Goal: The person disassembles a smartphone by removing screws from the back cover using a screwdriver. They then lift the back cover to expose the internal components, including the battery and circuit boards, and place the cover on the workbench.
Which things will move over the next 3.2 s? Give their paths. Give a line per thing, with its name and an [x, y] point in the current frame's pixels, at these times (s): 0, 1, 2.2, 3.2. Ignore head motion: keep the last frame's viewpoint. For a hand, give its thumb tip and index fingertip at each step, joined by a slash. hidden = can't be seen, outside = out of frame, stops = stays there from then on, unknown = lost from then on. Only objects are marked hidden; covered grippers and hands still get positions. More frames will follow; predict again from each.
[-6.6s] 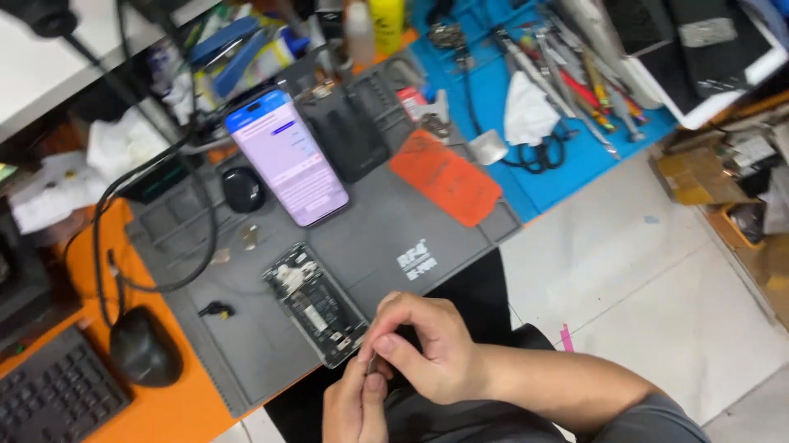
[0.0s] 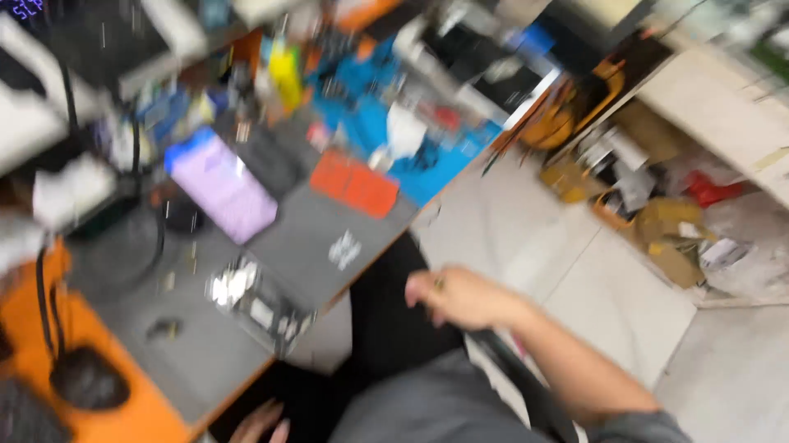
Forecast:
yellow and brass precision screwdriver: hidden [285, 256] [222, 298] hidden
left hand: [284, 422]/[282, 405] [233, 348]/[228, 336] [181, 340]/[163, 322] [141, 329]/[136, 323]
right hand: [412, 285]/[414, 308] [275, 260]/[284, 253] [204, 307]/[208, 297] [210, 306]/[200, 313]

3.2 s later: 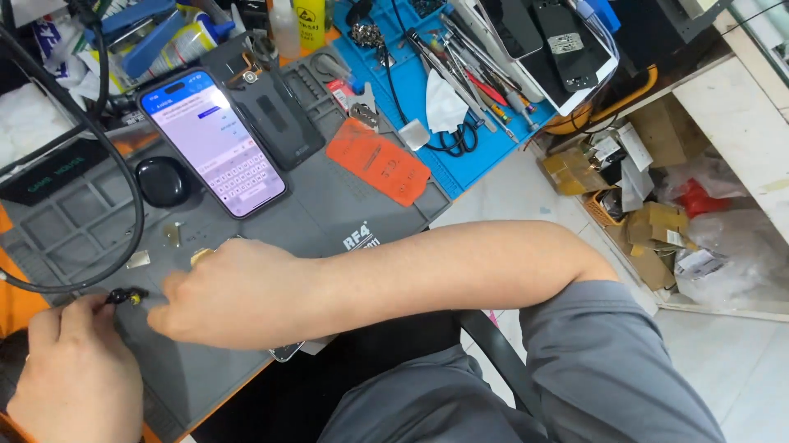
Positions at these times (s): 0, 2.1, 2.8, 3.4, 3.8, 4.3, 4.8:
right hand: [205, 303]/[192, 314] [229, 253]/[231, 246] [187, 294]/[172, 306] [197, 286]/[161, 303] [193, 289]/[164, 302] [199, 286]/[178, 297] [203, 285]/[184, 292]

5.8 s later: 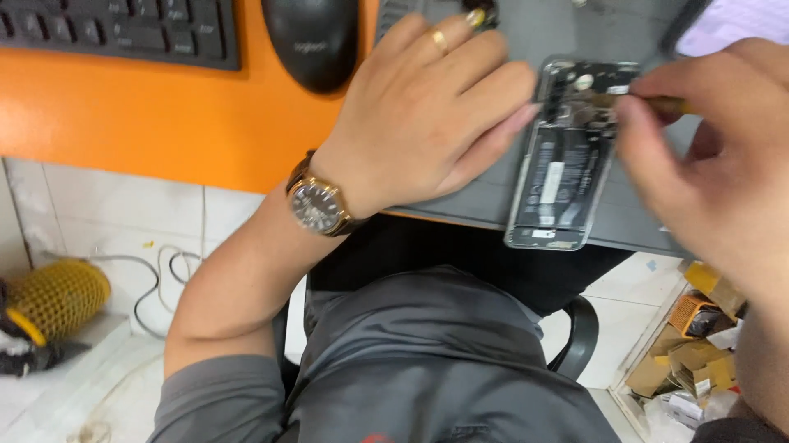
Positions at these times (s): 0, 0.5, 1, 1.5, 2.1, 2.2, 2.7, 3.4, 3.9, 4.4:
yellow and brass precision screwdriver: [647, 103] hidden hidden hidden hidden hidden [732, 179] [676, 115] [637, 81] hidden
left hand: [528, 102]/[496, 95] [477, 86]/[463, 83] [482, 53]/[482, 65] [479, 79]/[488, 81] [494, 81]/[485, 99] [507, 91]/[500, 92] [457, 53]/[464, 56] [513, 162]/[485, 56] [509, 132]/[474, 64] [491, 136]/[475, 73]
right hand: [628, 96]/[636, 102] [605, 123]/[588, 112] [625, 133]/[589, 118] [623, 137]/[597, 117] [623, 147]/[603, 137] [628, 150]/[621, 138] [743, 181]/[746, 167] [674, 113]/[667, 99] [611, 63]/[631, 60] [573, 88]/[589, 50]

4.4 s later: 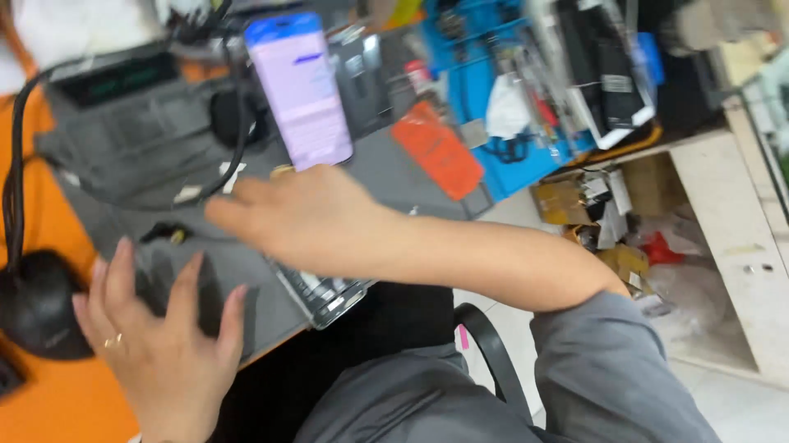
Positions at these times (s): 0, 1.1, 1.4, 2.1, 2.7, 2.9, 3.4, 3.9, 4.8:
yellow and brass precision screwdriver: hidden hidden hidden [260, 269] [354, 230] [365, 228] [412, 190] [283, 185] hidden
left hand: [240, 285]/[195, 261] [229, 287]/[193, 267] [223, 285]/[192, 266] [237, 286]/[221, 274] [205, 276]/[198, 271] [200, 264]/[188, 263] [247, 322]/[188, 284] [278, 303]/[239, 285] [269, 314]/[241, 294]
right hand: [252, 231]/[237, 212] [258, 236]/[203, 222] [247, 236]/[247, 228] [289, 271]/[268, 274] [360, 225]/[353, 217] [364, 226]/[375, 196] [428, 192]/[417, 180] [267, 189]/[281, 180] [281, 205]/[274, 201]

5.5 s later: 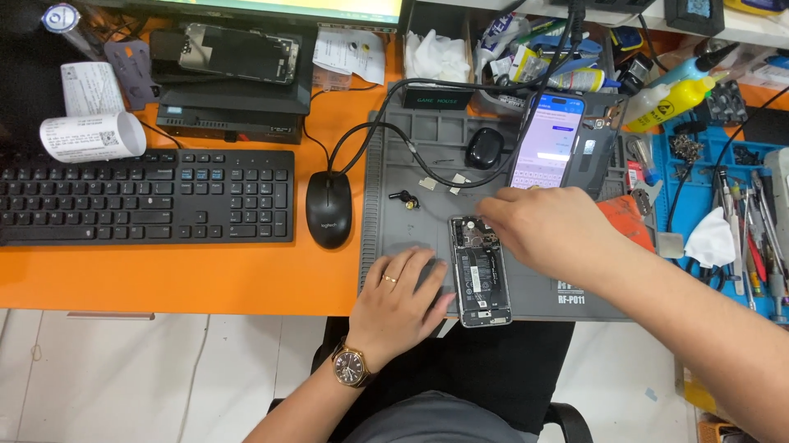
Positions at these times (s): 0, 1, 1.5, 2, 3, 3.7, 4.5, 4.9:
opened smartphone with exposed battery: [480, 271] [480, 271] [480, 271] [480, 271] [471, 263] [470, 255] [482, 252] [486, 260]
yellow and brass precision screwdriver: hidden [546, 274] [557, 243] [512, 219] [476, 225] [476, 224] [492, 224] [529, 245]
left hand: [448, 295]/[445, 267] [401, 240]/[402, 239] [428, 267]/[420, 252] [431, 271]/[424, 258] [473, 304]/[454, 261] [464, 287]/[452, 257] [454, 262]/[459, 248] [468, 218]/[470, 228]
right hand: [497, 221]/[490, 218] [543, 271]/[549, 269] [559, 247]/[560, 241] [495, 217]/[504, 213] [491, 220]/[485, 219] [495, 224]/[478, 222] [515, 220]/[500, 223] [522, 239]/[526, 241]

